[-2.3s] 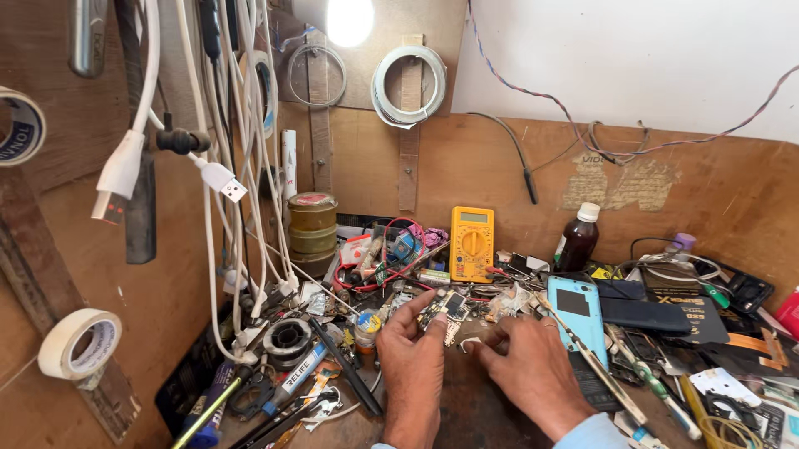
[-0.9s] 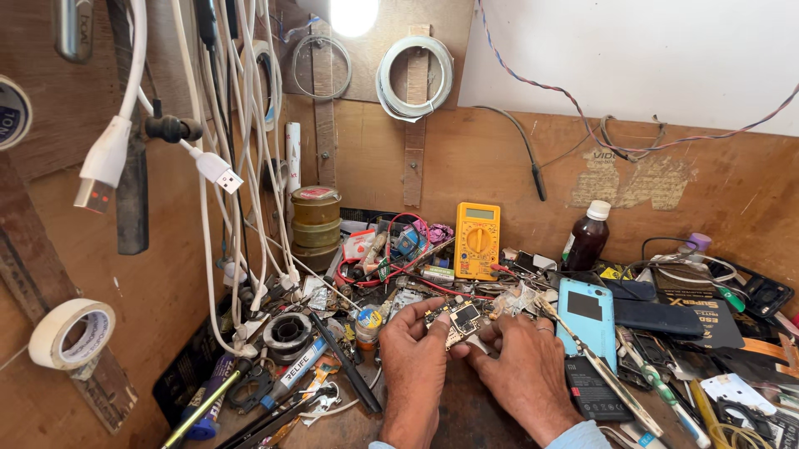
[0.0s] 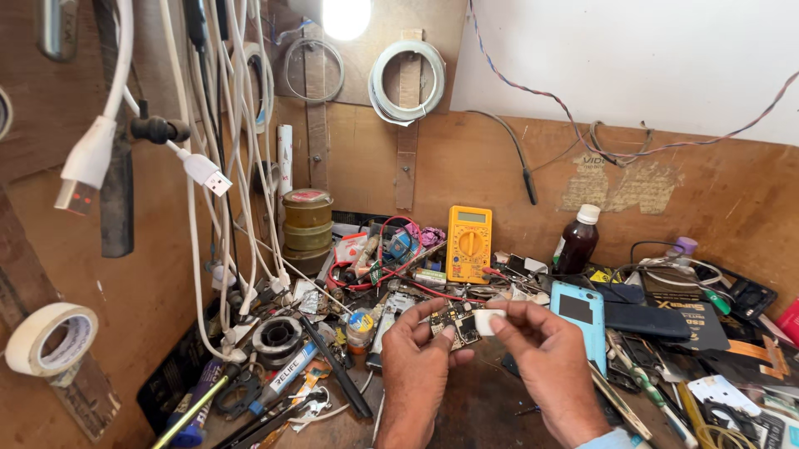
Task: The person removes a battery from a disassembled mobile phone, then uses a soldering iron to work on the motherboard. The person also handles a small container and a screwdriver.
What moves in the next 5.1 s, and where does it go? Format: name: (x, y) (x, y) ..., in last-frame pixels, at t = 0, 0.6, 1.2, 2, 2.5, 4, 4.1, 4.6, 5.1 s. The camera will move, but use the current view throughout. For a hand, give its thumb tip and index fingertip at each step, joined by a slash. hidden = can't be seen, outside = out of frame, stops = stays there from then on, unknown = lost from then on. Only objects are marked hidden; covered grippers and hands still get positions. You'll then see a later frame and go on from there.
small phone motherboard: (456, 327) (459, 330) (461, 333) (459, 329) (460, 330) (452, 371) stops
small silver metal shield: (488, 322) (473, 337) (475, 338) (471, 330) (474, 334) hidden hidden hidden hidden
left hand: (450, 327)/(446, 303) (456, 331)/(457, 312) (457, 333)/(458, 316) (451, 330)/(455, 314) (453, 332)/(456, 314) (404, 375)/(393, 333) (359, 362)/(352, 320) (397, 347)/(396, 290) (349, 324)/(351, 290)
right hand: (495, 323)/(492, 312) (480, 335)/(484, 331) (482, 331)/(492, 330) (465, 343)/(487, 329) (466, 344)/(487, 336) (530, 328)/(547, 323) (526, 326)/(541, 323) (510, 319)/(523, 312) (509, 322)/(518, 313)

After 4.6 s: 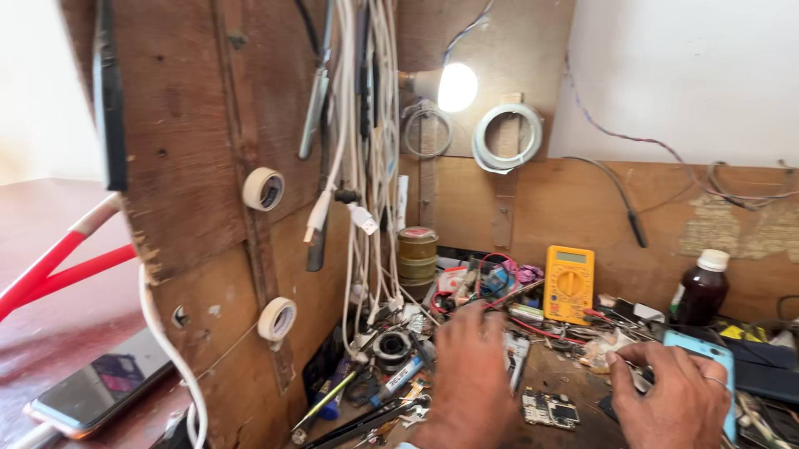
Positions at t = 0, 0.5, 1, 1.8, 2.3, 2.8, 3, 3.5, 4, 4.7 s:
small amber plastic jar: (417, 247) (417, 247) (417, 247) hidden hidden (484, 247) (531, 324) (536, 371) (547, 373) (499, 333)
round jar lid with red label: (417, 233) (417, 233) (417, 233) hidden hidden (484, 237) (535, 309) (553, 365) (571, 344) (624, 341)
left hand: (493, 370)/(493, 319) (451, 344)/(453, 315) (453, 288)/(456, 266) (426, 248)/(414, 222) (427, 251)/(415, 213) (489, 267)/(470, 221) (543, 344)/(525, 285) (556, 401)/(525, 329) (569, 409)/(539, 333) (522, 359)/(474, 301)
right hand: (612, 363)/(627, 357) (611, 366)/(623, 358) (608, 360)/(623, 358) (597, 351)/(611, 344) (594, 345)/(609, 344) (595, 344)/(608, 342) (588, 336)/(602, 334) (540, 386)/(550, 337) (579, 367)/(578, 331) (592, 350)/(656, 321)

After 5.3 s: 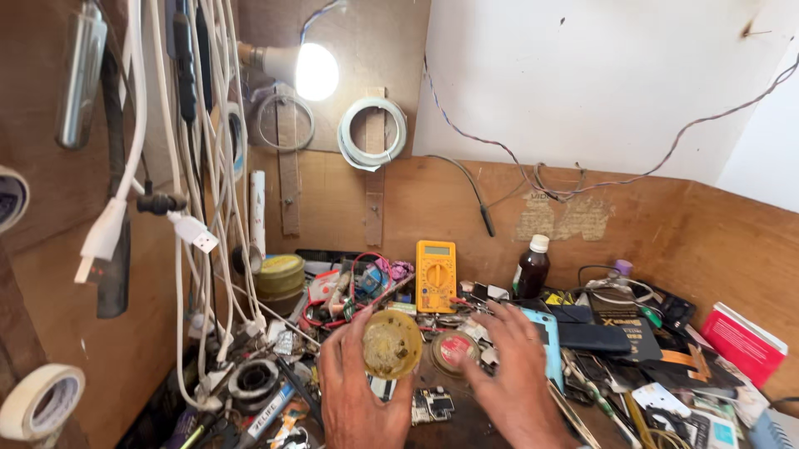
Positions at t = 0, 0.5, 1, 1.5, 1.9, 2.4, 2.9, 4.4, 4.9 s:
small amber plastic jar: (391, 344) (415, 351) (417, 354) (418, 352) (417, 353) (415, 354) (409, 355) stops
blue screwdriver with white cap: hidden hidden hidden hidden hidden hidden (392, 272) (454, 359) (458, 356)
left hand: (409, 367)/(362, 310) (437, 376)/(385, 320) (438, 384)/(385, 326) (441, 379)/(389, 323) (438, 383)/(386, 324) (438, 382)/(386, 324) (431, 373)/(393, 321) (412, 386)/(384, 321) (413, 387)/(386, 319)
right hand: (463, 358)/(480, 314) (564, 358)/(575, 352) outside/(302, 446) outside/(262, 448) outside outside (404, 311)/(403, 288) (439, 368)/(441, 351) (444, 364)/(445, 348)

